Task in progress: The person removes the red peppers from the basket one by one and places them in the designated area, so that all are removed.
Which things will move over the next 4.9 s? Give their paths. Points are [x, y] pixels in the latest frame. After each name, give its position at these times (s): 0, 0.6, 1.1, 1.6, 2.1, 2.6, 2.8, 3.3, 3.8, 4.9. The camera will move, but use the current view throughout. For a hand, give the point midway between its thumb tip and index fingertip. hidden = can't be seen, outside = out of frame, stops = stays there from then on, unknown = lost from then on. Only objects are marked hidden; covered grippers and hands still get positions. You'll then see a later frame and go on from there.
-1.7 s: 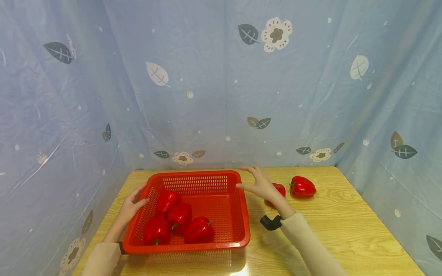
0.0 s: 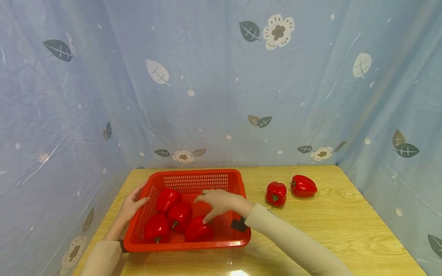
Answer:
red bell pepper: [198, 230] [198, 230] [197, 230] [197, 224] [206, 206] [215, 200] [218, 198] [222, 197] [227, 197] [232, 196]
right hand: [199, 215] [194, 229] [197, 232] [199, 225] [207, 209] [217, 199] [220, 197] [225, 196] [230, 196] [235, 196]

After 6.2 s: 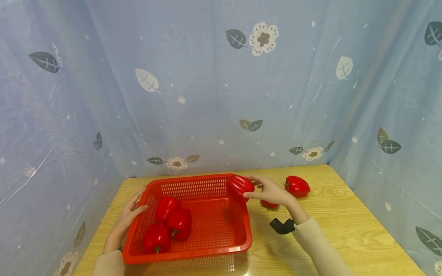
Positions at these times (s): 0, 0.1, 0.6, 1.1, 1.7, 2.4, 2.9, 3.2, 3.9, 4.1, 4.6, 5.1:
red bell pepper: [240, 188] [245, 187] [255, 188] [260, 197] [262, 209] [268, 215] stops
right hand: [245, 188] [248, 187] [259, 188] [265, 196] [268, 209] [273, 215] [274, 214] [274, 214] [272, 204] [268, 201] [255, 193] [235, 193]

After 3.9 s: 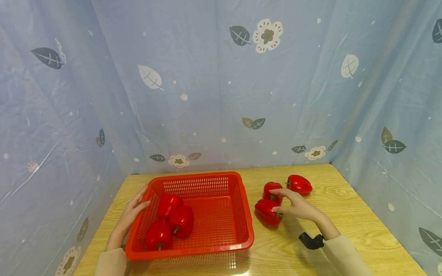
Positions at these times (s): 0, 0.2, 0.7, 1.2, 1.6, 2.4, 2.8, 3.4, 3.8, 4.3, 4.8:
right hand: [274, 202] [270, 199] [258, 192] [237, 192] [225, 193] [206, 197] [200, 200] [191, 209] [185, 215] [182, 220] [181, 220]

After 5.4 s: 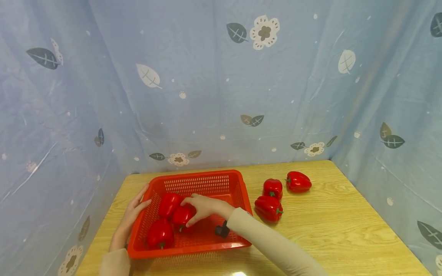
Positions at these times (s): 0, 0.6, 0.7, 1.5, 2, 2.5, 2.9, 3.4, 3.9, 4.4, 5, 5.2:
red bell pepper: [184, 217] [193, 205] [197, 203] [211, 192] [219, 185] [231, 180] [242, 179] [256, 179] [267, 181] [280, 184] [289, 187] [292, 189]
right hand: [184, 219] [195, 206] [199, 204] [213, 193] [222, 186] [235, 182] [245, 180] [261, 179] [272, 182] [285, 183] [295, 186] [298, 188]

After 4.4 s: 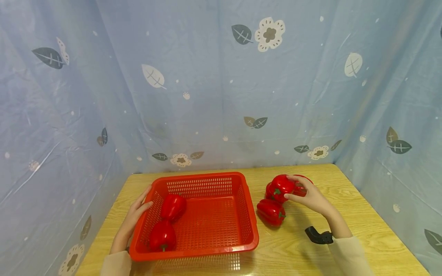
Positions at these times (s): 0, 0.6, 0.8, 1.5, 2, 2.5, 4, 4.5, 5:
red bell pepper: [283, 188] [292, 191] [296, 193] [296, 199] stops
right hand: [288, 187] [298, 190] [301, 192] [302, 197] [298, 198] [298, 198] [267, 179] [249, 181] [232, 185]

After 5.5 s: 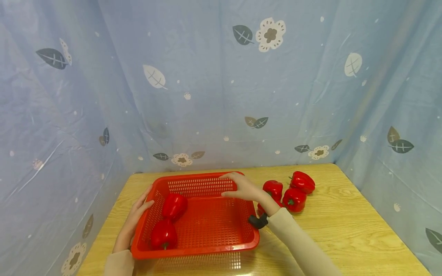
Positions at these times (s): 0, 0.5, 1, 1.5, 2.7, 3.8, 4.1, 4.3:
red bell pepper: [174, 206] [174, 206] [174, 206] [174, 206] [172, 206] [180, 205] [184, 201] [187, 200]
right hand: [221, 188] [209, 191] [196, 199] [187, 203] [173, 205] [181, 203] [185, 200] [189, 198]

